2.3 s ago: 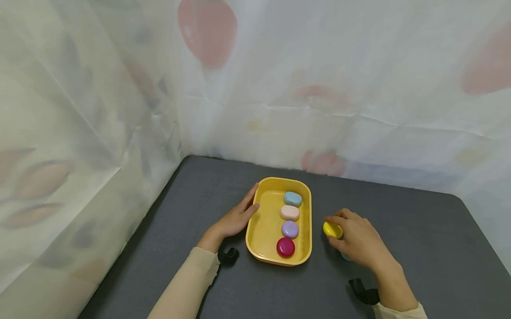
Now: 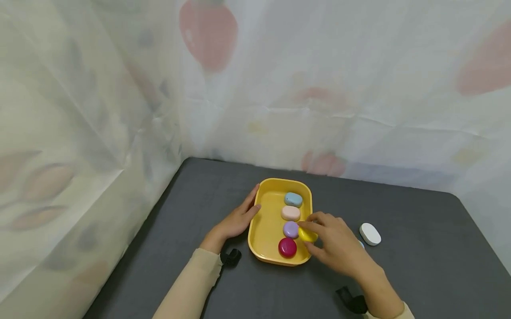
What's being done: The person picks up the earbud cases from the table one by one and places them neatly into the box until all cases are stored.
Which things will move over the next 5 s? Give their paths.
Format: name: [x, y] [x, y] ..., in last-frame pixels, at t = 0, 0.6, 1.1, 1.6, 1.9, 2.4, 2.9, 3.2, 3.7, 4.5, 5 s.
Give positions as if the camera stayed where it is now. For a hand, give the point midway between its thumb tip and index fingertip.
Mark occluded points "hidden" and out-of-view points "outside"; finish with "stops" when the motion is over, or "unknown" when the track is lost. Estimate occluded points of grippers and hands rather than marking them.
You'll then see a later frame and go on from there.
round yellow earbud case: [307, 234] [298, 234] [288, 234] [282, 237] [277, 238] [273, 239] [271, 240] stops
right hand: [296, 238] [286, 237] [278, 237] [271, 239] [266, 240] [263, 240] [260, 241] stops

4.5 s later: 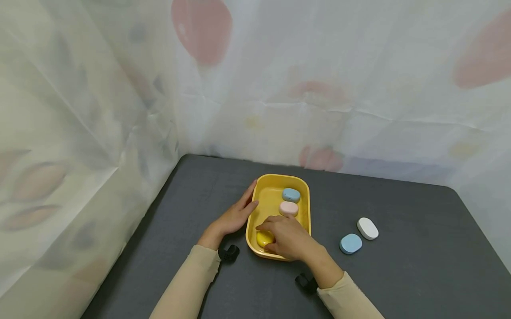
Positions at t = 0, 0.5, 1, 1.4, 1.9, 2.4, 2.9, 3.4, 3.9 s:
right hand: [255, 240] [255, 240] [255, 239] [259, 239] [265, 237] [273, 233] [279, 231] [285, 230] [292, 229]

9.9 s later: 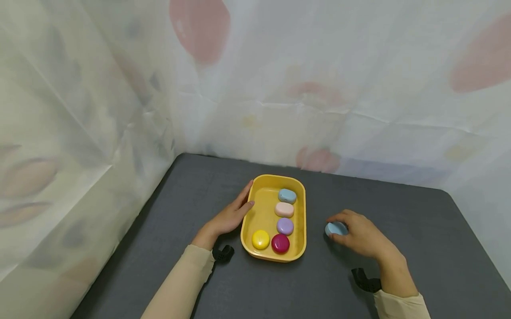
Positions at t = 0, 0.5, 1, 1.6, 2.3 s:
light blue earbud case: [336, 229] [334, 227] [333, 225] [331, 221] [325, 219]
right hand: [322, 230] [322, 227] [321, 225] [318, 221] [312, 219]

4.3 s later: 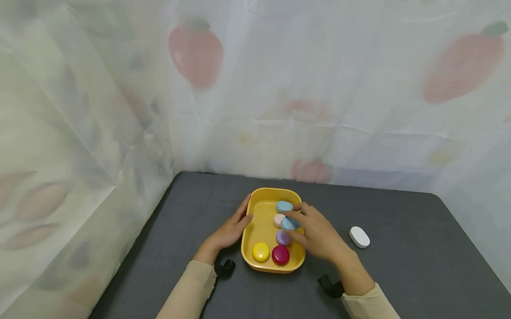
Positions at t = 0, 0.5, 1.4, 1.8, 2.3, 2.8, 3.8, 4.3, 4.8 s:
light blue earbud case: [291, 224] [283, 225] [273, 228] [269, 230] [266, 231] stops
right hand: [278, 225] [271, 227] [262, 229] [258, 232] [254, 233] stops

